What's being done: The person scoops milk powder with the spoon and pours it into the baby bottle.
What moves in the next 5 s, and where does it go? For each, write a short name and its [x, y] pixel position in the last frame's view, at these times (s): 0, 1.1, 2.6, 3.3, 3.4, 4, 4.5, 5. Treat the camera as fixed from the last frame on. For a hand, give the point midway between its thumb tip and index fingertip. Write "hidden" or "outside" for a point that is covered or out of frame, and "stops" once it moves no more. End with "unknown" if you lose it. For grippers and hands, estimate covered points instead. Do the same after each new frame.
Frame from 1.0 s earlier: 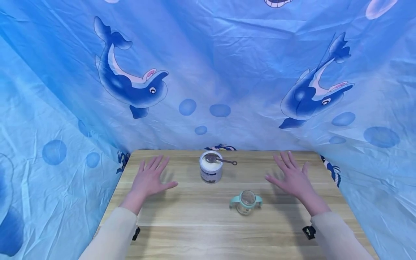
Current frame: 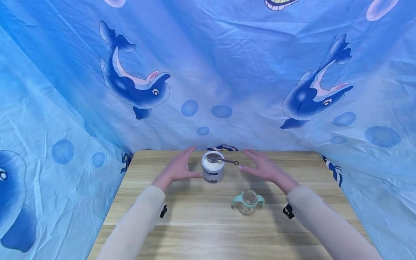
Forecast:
left hand: [195, 161] [202, 166] [206, 166] stops
right hand: [238, 159] [232, 162] [228, 160] [225, 160] [224, 161] [225, 167] [226, 169] [227, 170]

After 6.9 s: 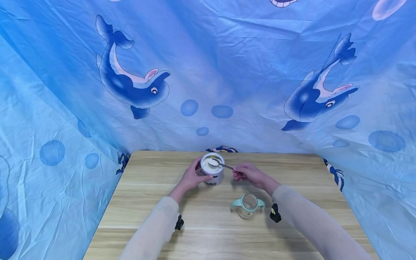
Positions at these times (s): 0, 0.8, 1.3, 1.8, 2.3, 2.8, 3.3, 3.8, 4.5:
small metal spoon: [224, 165] [226, 159] [239, 162] [250, 170] [255, 181] [257, 189] [263, 197] stops
left hand: [205, 168] [201, 165] [204, 164] [219, 179] [228, 192] [234, 199] [241, 202] [246, 205] [245, 205]
right hand: [230, 172] [236, 166] [250, 168] [263, 178] [268, 189] [271, 196] [277, 202] [278, 202] [276, 199]

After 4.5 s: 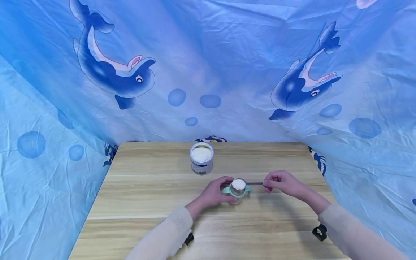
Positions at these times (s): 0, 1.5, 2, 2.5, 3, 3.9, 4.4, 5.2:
small metal spoon: [250, 183] [248, 185] [247, 186] [246, 188] [247, 189] [250, 188] [250, 186] [243, 164]
left hand: [233, 193] [233, 193] [233, 193] [233, 193] [233, 194] [233, 193] [233, 193] [216, 184]
right hand: [262, 187] [258, 187] [255, 189] [252, 190] [255, 193] [257, 191] [262, 189] [256, 165]

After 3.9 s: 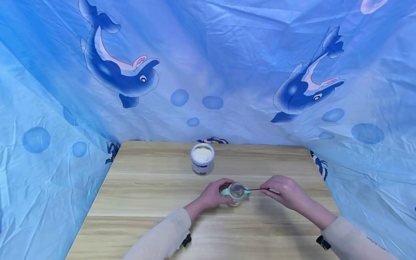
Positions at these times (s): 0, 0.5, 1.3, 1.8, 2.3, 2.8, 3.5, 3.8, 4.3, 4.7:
small metal spoon: [250, 190] [250, 188] [244, 165] [225, 156] [215, 150] [211, 149] [207, 151] [207, 152] [206, 154] [207, 156]
left hand: [233, 195] [233, 195] [216, 185] [195, 172] [185, 160] [185, 160] [192, 159] stops
right hand: [257, 192] [262, 191] [257, 167] [235, 156] [222, 150] [216, 150] [213, 151] [212, 152] [210, 155] [212, 157]

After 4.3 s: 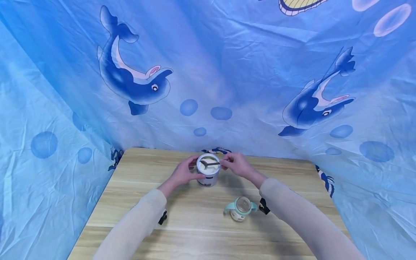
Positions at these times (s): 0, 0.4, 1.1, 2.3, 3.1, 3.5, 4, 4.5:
small metal spoon: [213, 164] [214, 166] [216, 167] [219, 168] [219, 168] [221, 164] [228, 161] [241, 164]
right hand: [217, 165] [218, 167] [219, 170] [227, 174] [227, 174] [229, 170] [238, 165] [253, 169]

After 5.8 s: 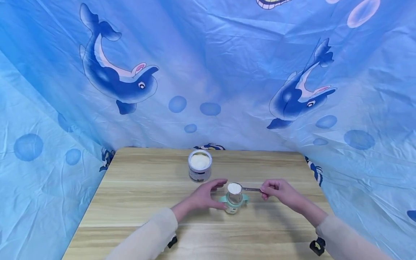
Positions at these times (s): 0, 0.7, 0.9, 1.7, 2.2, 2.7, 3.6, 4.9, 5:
left hand: [223, 195] [228, 200] stops
right hand: [259, 194] [260, 196] [260, 196] [258, 194] [253, 192] [251, 196] [252, 195] [255, 191] [256, 190]

